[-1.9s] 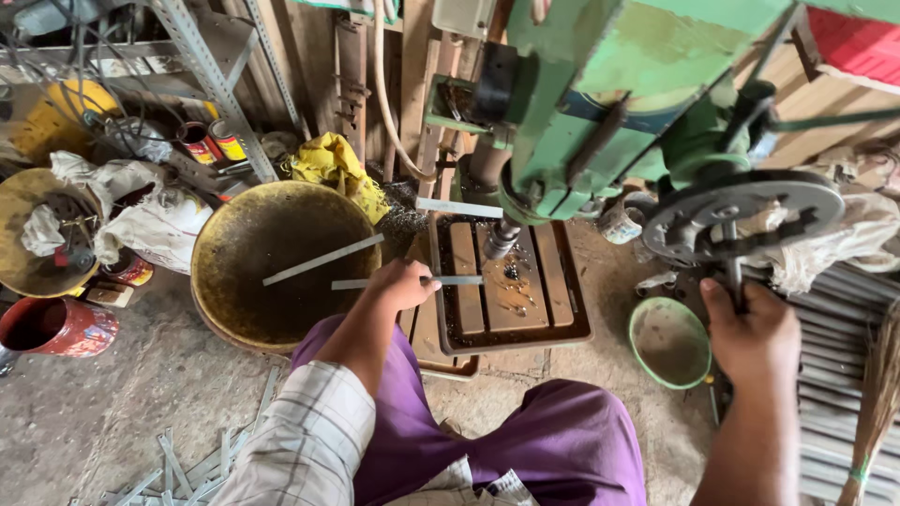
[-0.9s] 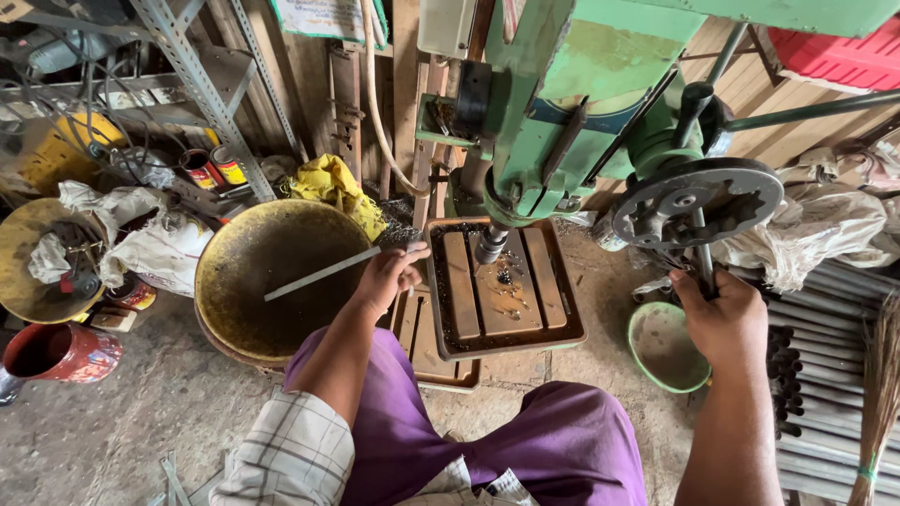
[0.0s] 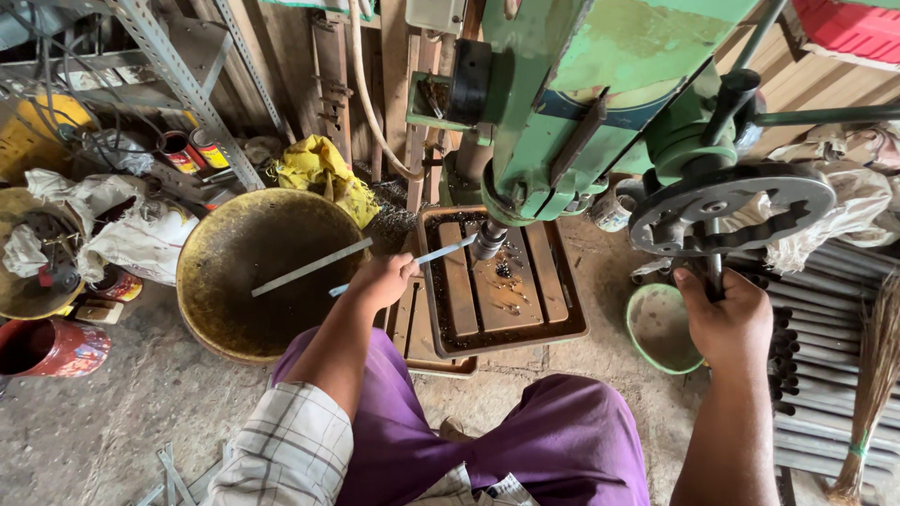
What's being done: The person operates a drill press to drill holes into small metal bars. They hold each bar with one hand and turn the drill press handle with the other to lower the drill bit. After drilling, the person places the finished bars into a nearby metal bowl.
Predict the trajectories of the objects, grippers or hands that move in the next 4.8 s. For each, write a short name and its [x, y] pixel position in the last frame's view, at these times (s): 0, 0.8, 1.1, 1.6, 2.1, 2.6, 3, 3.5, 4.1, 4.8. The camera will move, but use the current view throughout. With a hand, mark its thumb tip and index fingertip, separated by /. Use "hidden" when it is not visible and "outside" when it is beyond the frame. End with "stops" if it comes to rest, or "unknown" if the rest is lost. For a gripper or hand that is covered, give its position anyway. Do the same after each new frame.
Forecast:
flat metal bar: [404, 266] [399, 282] [399, 282] [399, 282] [397, 282] [397, 281] [397, 281] [397, 281] [397, 277] [371, 284]
drill press feed handle: [714, 261] [712, 264] [709, 264] [689, 256] [685, 254] [683, 254] [682, 253] [682, 256] [678, 256] [724, 249]
left hand: [413, 263]/[411, 268] [426, 270]/[400, 277] [427, 269]/[401, 276] [426, 270]/[402, 275] [427, 281]/[417, 279] [426, 282]/[421, 279] [428, 281]/[424, 278] [427, 281]/[422, 276] [429, 281]/[422, 274] [395, 285]/[389, 283]
right hand: [680, 274]/[694, 293] [680, 275]/[688, 287] [676, 273]/[685, 286] [669, 257]/[674, 282] [675, 251]/[670, 276] [671, 249]/[672, 276] [672, 249]/[671, 272] [673, 251]/[671, 271] [668, 246]/[664, 270] [704, 270]/[721, 299]

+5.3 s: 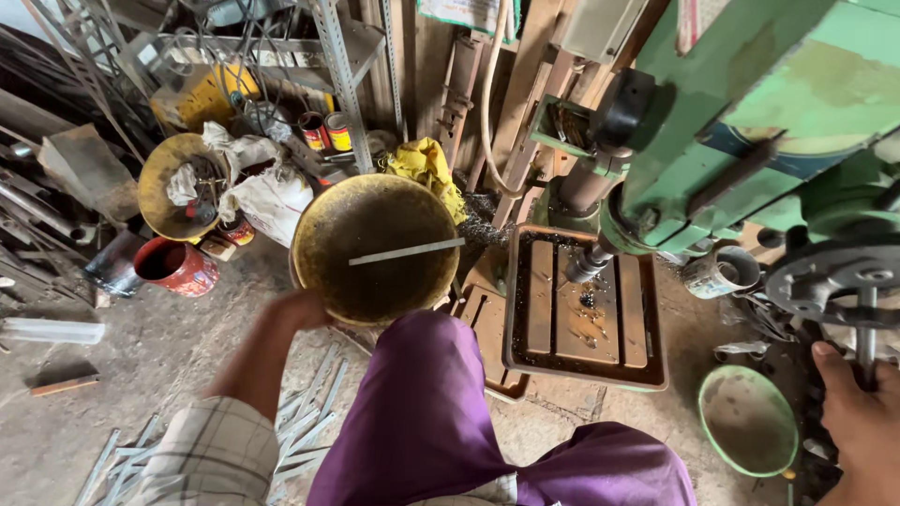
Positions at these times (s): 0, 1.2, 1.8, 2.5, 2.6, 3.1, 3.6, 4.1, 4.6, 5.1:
flat metal bar: [406, 252] [488, 300] [477, 273] [487, 276] stops
drill press feed handle: [866, 330] [853, 333] [858, 335] [851, 340] [846, 337] [825, 334] [820, 335] [805, 330] [804, 320] [799, 311]
left hand: [335, 317]/[328, 311] [506, 311]/[496, 314] [501, 278]/[495, 274] [513, 283]/[505, 281] [513, 283]/[505, 281] [512, 285]/[503, 285] [512, 285]/[502, 286] [512, 286]/[504, 285] stops
right hand: [821, 349]/[827, 384] [806, 346]/[822, 366] [812, 350]/[827, 382] [806, 347]/[820, 371] [802, 344]/[814, 370] [781, 333]/[792, 370] [778, 329]/[790, 368] [778, 324]/[781, 357] [787, 316]/[790, 343] [786, 308]/[785, 326]

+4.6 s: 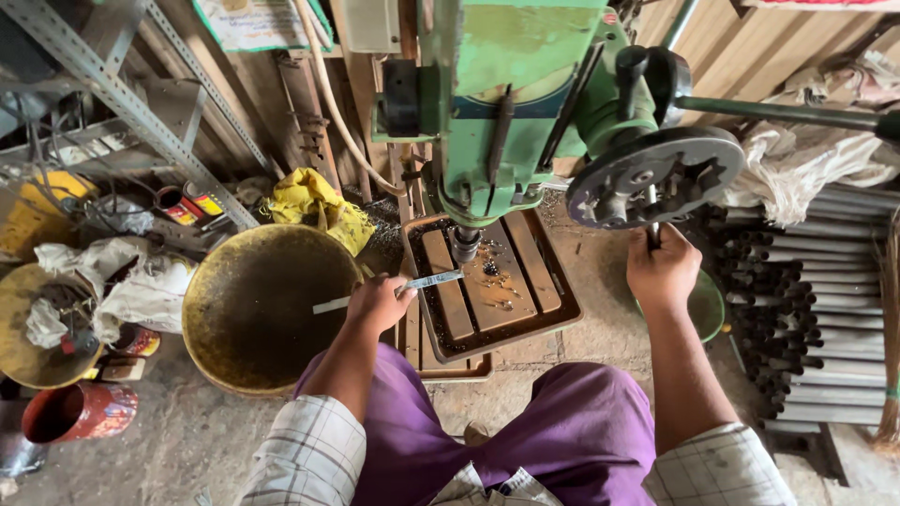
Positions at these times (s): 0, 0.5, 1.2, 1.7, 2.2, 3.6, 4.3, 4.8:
drill press feed handle: [652, 225] [647, 218] [645, 220] [649, 227] [668, 213] [667, 225] stops
left hand: [413, 291]/[408, 287] [412, 288]/[407, 286] [412, 287]/[406, 286] [413, 292]/[408, 291] [381, 300]/[382, 296] [404, 290]/[398, 289] stops
right hand: [639, 226]/[650, 248] [636, 219]/[642, 235] [633, 219]/[641, 237] [634, 226]/[641, 246] [645, 239]/[667, 262] [639, 240]/[661, 268] stops

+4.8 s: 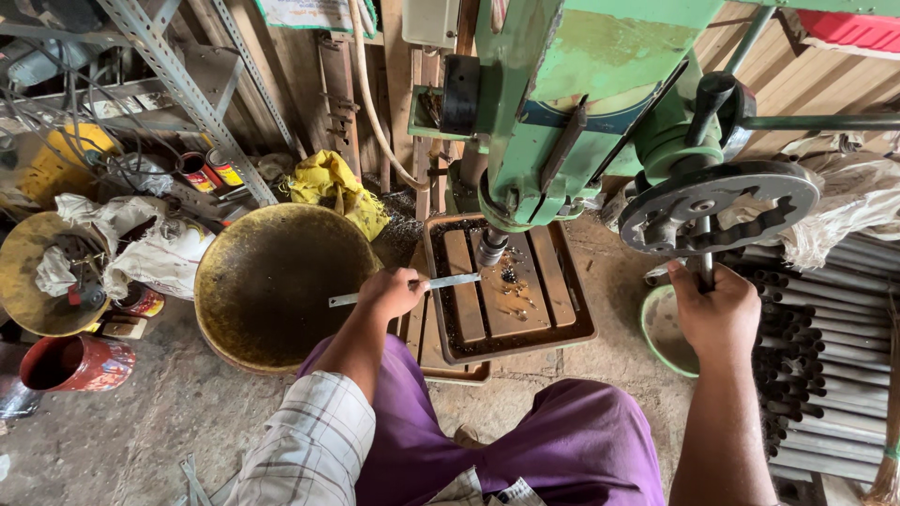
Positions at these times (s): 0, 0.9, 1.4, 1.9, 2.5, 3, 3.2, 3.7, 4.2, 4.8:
flat metal bar: [405, 290] [403, 290] [406, 289] [405, 289] [403, 289] [403, 293] [411, 302] [374, 276] [348, 292] hidden
drill press feed handle: [705, 257] [688, 255] [689, 255] [686, 255] [668, 259] [754, 243] [750, 243] [752, 255] [738, 235] [771, 235]
left hand: [428, 285]/[422, 284] [428, 286]/[418, 285] [429, 285]/[417, 284] [429, 285]/[416, 283] [428, 285]/[416, 281] [428, 286]/[414, 284] [437, 304]/[425, 305] [393, 255]/[378, 271] [358, 290]/[349, 290] [252, 475]/[223, 480]
right hand: [673, 265]/[690, 299] [676, 253]/[676, 275] [680, 249]/[676, 274] [678, 248]/[678, 277] [660, 233]/[660, 240] [737, 273]/[750, 300] [731, 275]/[744, 306] [724, 284]/[744, 315] [718, 264]/[727, 291] [741, 251]/[745, 276]

